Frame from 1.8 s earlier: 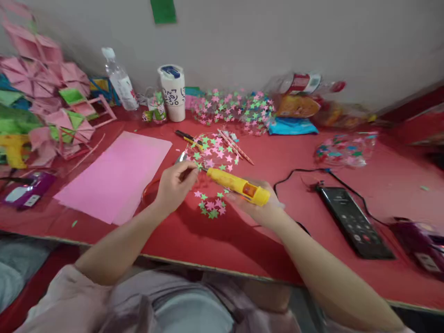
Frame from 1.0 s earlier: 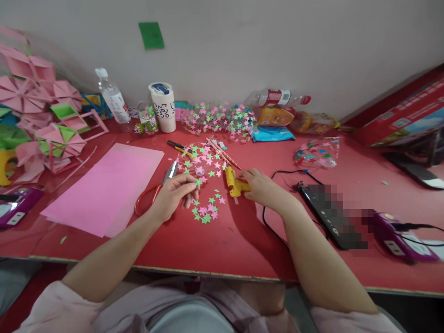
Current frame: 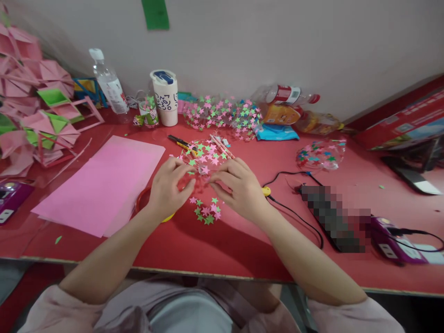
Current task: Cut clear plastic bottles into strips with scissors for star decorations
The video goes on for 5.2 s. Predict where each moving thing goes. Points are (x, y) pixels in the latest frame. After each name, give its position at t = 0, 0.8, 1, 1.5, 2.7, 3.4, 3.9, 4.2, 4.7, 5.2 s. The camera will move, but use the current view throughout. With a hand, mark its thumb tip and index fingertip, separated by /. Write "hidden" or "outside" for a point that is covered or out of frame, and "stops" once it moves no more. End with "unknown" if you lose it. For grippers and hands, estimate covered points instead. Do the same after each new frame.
left hand: (194, 179)/(197, 175) (200, 181)/(202, 179) (199, 182)/(202, 180) (197, 182)/(200, 178) (196, 183)/(202, 181) (199, 182)/(203, 182) (200, 180)/(201, 182) (199, 181)/(199, 183) (198, 179)/(197, 182) (195, 176)/(194, 178)
right hand: (211, 181)/(208, 186) (210, 183)/(207, 187) (209, 185)/(205, 188) (207, 182)/(204, 186) (208, 183)/(205, 188) (208, 182)/(206, 185) (209, 183)/(206, 186) (212, 182)/(210, 184) (224, 176)/(221, 179) (235, 167)/(233, 171)

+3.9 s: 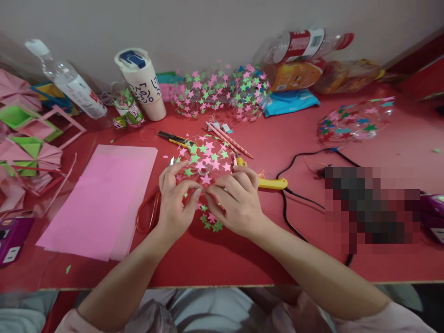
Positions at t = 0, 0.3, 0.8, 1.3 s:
left hand: (199, 188)/(200, 189) (198, 189)/(198, 190) (197, 186)/(196, 189) (192, 183)/(192, 186)
right hand: (208, 191)/(206, 195) (212, 191)/(210, 194) (226, 181)/(223, 186) (239, 166)/(237, 172)

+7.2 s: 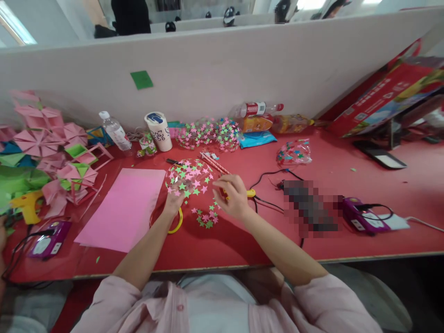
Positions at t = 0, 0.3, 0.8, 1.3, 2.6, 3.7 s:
clear plastic piece covered in pink and green stars: hidden (190, 178) (190, 178) (190, 178) (190, 178) (183, 171)
right hand: (215, 187)/(212, 183) (205, 187)/(201, 182) (206, 187)/(200, 185) (205, 190)/(200, 185) (216, 188)/(210, 181) (219, 203)/(212, 194)

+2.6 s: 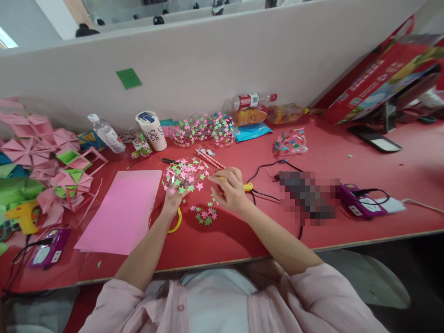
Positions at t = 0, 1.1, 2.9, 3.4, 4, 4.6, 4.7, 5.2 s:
clear plastic piece covered in pink and green stars: (186, 176) (179, 169) (174, 172) (175, 172) (178, 172) (195, 182) stops
pile of loose pink and green paper stars: (205, 214) (206, 213) (233, 192) (227, 192) (233, 194) stops
left hand: (191, 188)/(183, 180) (185, 181)/(178, 177) (178, 182)/(172, 177) (180, 182)/(173, 179) (183, 183)/(177, 181) (189, 192)/(186, 181) (190, 193)/(187, 179) (188, 200)/(186, 193)
right hand: (213, 185)/(206, 178) (217, 199)/(210, 190) (202, 222)/(190, 219) (231, 184)/(222, 177) (220, 185)/(213, 180) (208, 192)/(202, 177) (208, 192)/(202, 178) (218, 188)/(210, 174)

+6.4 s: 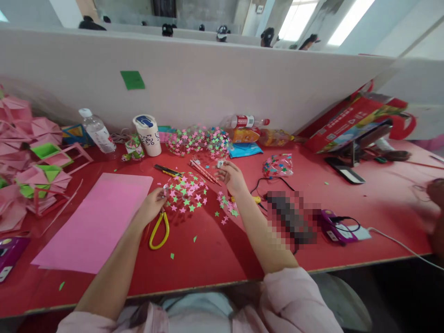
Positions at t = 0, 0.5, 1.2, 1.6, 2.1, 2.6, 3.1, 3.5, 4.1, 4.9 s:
clear plastic piece covered in pink and green stars: (186, 194) (190, 192) (197, 190) (191, 191) (207, 188) (197, 192) (199, 193) (198, 194) stops
wire string light with white battery box: (221, 164) (217, 178) (212, 181) (208, 185) (228, 175) (214, 181) (215, 180) (224, 176) (206, 164) (196, 166)
left hand: (168, 197)/(167, 194) (172, 205)/(171, 200) (190, 186)/(187, 184) (181, 184)/(179, 179) (190, 189)/(188, 184) (182, 180)/(181, 179) (184, 188)/(178, 182) (184, 186)/(179, 182) (191, 173)/(188, 164) (198, 167)/(192, 165)
right hand: (219, 166)/(219, 164) (215, 179)/(216, 178) (209, 183)/(212, 181) (203, 187)/(203, 186) (225, 177)/(226, 174) (212, 182)/(213, 182) (211, 181)/(217, 182) (222, 175)/(227, 177) (205, 167)/(211, 159) (202, 171)/(207, 172)

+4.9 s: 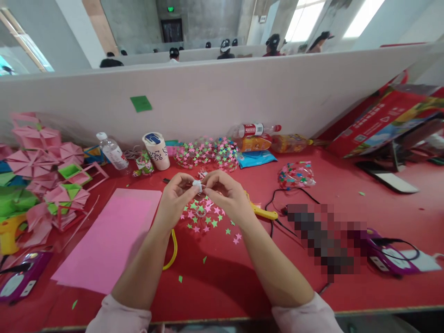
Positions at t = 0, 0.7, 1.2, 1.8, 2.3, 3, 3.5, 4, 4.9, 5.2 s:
wire string light with white battery box: (197, 185) (195, 186) (180, 179) (175, 174) (163, 172) (157, 173) (177, 179) (192, 191) (164, 179) (131, 176)
left hand: (200, 185)/(195, 182) (200, 186)/(199, 183) (179, 175)/(183, 171) (177, 175)/(177, 169) (172, 168)/(168, 162) (158, 166)/(161, 164) (178, 174)/(184, 171) (195, 184)/(197, 184) (167, 178)/(165, 176) (134, 166)/(131, 165)
right hand: (205, 189)/(209, 190) (201, 185)/(204, 186) (218, 176)/(225, 181) (245, 169)/(256, 174) (258, 162)/(261, 157) (304, 151)/(310, 146) (240, 168)/(238, 168) (212, 181)/(210, 186) (229, 174)/(228, 178) (287, 160)/(286, 143)

